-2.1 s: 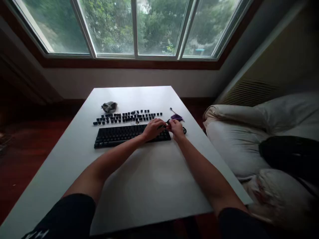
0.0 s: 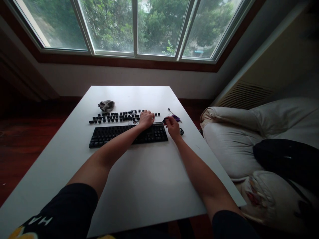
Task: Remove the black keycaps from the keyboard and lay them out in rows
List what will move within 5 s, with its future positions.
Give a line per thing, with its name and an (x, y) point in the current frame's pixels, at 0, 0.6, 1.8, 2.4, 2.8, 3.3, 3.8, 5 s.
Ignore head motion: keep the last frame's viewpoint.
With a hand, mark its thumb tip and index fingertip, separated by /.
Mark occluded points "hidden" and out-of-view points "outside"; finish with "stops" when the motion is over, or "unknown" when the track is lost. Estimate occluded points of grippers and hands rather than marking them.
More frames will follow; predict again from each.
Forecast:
black keycap: hidden hidden (160, 127) (161, 127) (160, 125) (157, 121) (153, 117) hidden
left hand: (153, 119)/(154, 119) (157, 130)/(157, 128) (160, 127)/(162, 124) (159, 129)/(163, 127) (159, 128)/(161, 127) (160, 122)/(160, 121) (158, 117)/(158, 117) (157, 124)/(156, 124)
right hand: (167, 119)/(166, 119) (162, 126)/(162, 126) (166, 120)/(167, 120) (166, 119)/(166, 121) (164, 120)/(165, 122) (169, 120)/(169, 122) (167, 120)/(168, 122) (167, 118)/(167, 120)

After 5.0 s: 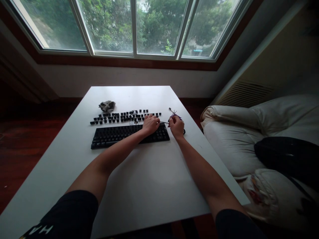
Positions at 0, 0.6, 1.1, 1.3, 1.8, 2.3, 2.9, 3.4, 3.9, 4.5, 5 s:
keycap puller with black handle: (170, 120) (169, 120) (166, 121) (167, 121) (167, 121) (167, 121) (171, 120) (168, 118) (162, 122) (166, 115) (161, 114)
long black keycap: hidden hidden hidden hidden hidden (164, 130) (164, 129) (158, 123) (158, 124) (164, 117) (159, 117)
left hand: (159, 123)/(159, 124) (164, 131)/(162, 130) (167, 133)/(162, 129) (167, 132)/(163, 129) (167, 132)/(163, 129) (167, 133)/(163, 130) (167, 132)/(164, 128) (160, 127)/(160, 122) (158, 128)/(158, 123) (148, 131)/(147, 126) (138, 138)/(135, 126)
right hand: (170, 118)/(170, 120) (169, 118)/(170, 120) (165, 122)/(166, 123) (166, 121)/(168, 122) (166, 121)/(167, 122) (166, 122)/(167, 124) (171, 118)/(171, 121) (167, 121)/(167, 115) (160, 124)/(161, 126) (163, 116)/(165, 118) (158, 116)/(162, 117)

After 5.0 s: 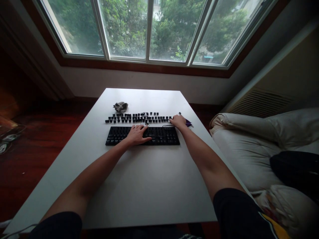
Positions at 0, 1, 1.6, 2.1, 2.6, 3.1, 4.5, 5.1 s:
keycap puller with black handle: (173, 118) (148, 111) (109, 126) (100, 126) (95, 129) (101, 133) stops
left hand: (151, 138)/(148, 127) (120, 129)/(120, 126) (105, 133)/(108, 130) (103, 134)/(104, 133) (103, 135)/(104, 132) (97, 140)/(101, 138) (99, 142)/(102, 139) (101, 142)/(102, 139)
right hand: (170, 120)/(174, 121) (146, 117)/(148, 107) (108, 129)/(109, 129) (100, 127)/(102, 129) (95, 132)/(96, 133) (102, 131)/(102, 131) (101, 132)/(102, 133) (100, 133)/(101, 134)

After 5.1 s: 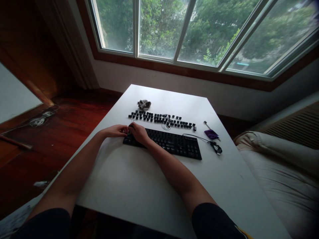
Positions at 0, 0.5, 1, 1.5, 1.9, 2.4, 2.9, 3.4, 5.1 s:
keycap puller with black handle: (130, 127) (132, 126) (136, 124) (137, 123) (144, 122) (143, 121) (141, 121) (140, 123) (138, 127)
black keycap: hidden (130, 131) (134, 128) (135, 127) (128, 120) stops
left hand: (128, 136)/(128, 133) (129, 134)/(129, 133) (131, 133)/(133, 131) (134, 131)/(135, 129) (130, 122)/(129, 120) (130, 120)/(130, 117) (128, 120)/(130, 118) (127, 120)/(129, 118) (131, 136)/(133, 134)
right hand: (129, 128)/(129, 129) (132, 125)/(132, 126) (137, 121)/(137, 124) (139, 120)/(138, 120) (146, 117)/(145, 119) (144, 119)/(144, 119) (140, 121)/(140, 121) (140, 125)/(140, 125) (138, 130)/(138, 129)

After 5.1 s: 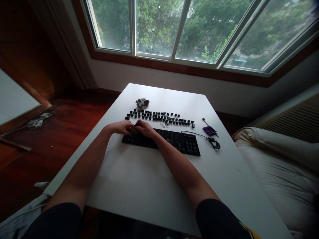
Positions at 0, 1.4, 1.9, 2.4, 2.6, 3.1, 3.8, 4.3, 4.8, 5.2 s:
keycap puller with black handle: (136, 125) (131, 125) (132, 123) (128, 129) (131, 130) (135, 128) (145, 122) (149, 122) stops
black keycap: hidden hidden hidden hidden hidden (132, 131) (140, 124) (144, 125) (137, 117) (131, 117)
right hand: (136, 128)/(136, 127) (132, 129)/(130, 126) (133, 126)/(132, 125) (131, 132)/(128, 128) (133, 133)/(129, 129) (136, 131)/(136, 129) (145, 121)/(147, 121) (148, 122)/(150, 121) (149, 123)/(151, 123) (149, 124)/(151, 124)

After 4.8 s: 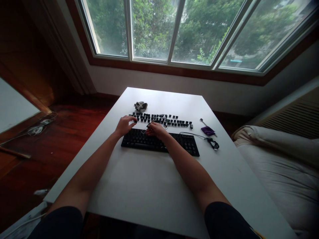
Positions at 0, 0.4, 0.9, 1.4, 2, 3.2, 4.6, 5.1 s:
keycap puller with black handle: (149, 125) (148, 126) (148, 126) (140, 128) (137, 132) (148, 126) (150, 125) (142, 129)
black keycap: (135, 121) (129, 121) (129, 121) (129, 121) (128, 122) (128, 122) hidden hidden
black keycap: hidden hidden hidden hidden hidden (145, 129) (134, 120) (132, 121)
left hand: (136, 124)/(137, 122) (131, 123)/(132, 121) (131, 123)/(132, 121) (130, 122)/(132, 121) (133, 131)/(134, 132) (143, 131)/(145, 129) (137, 122)/(136, 120) (137, 128)/(138, 128)
right hand: (147, 126)/(149, 126) (147, 127)/(149, 126) (146, 127)/(148, 126) (140, 130)/(140, 130) (137, 136)/(135, 134) (149, 124)/(150, 124) (149, 125)/(150, 125) (142, 130)/(143, 130)

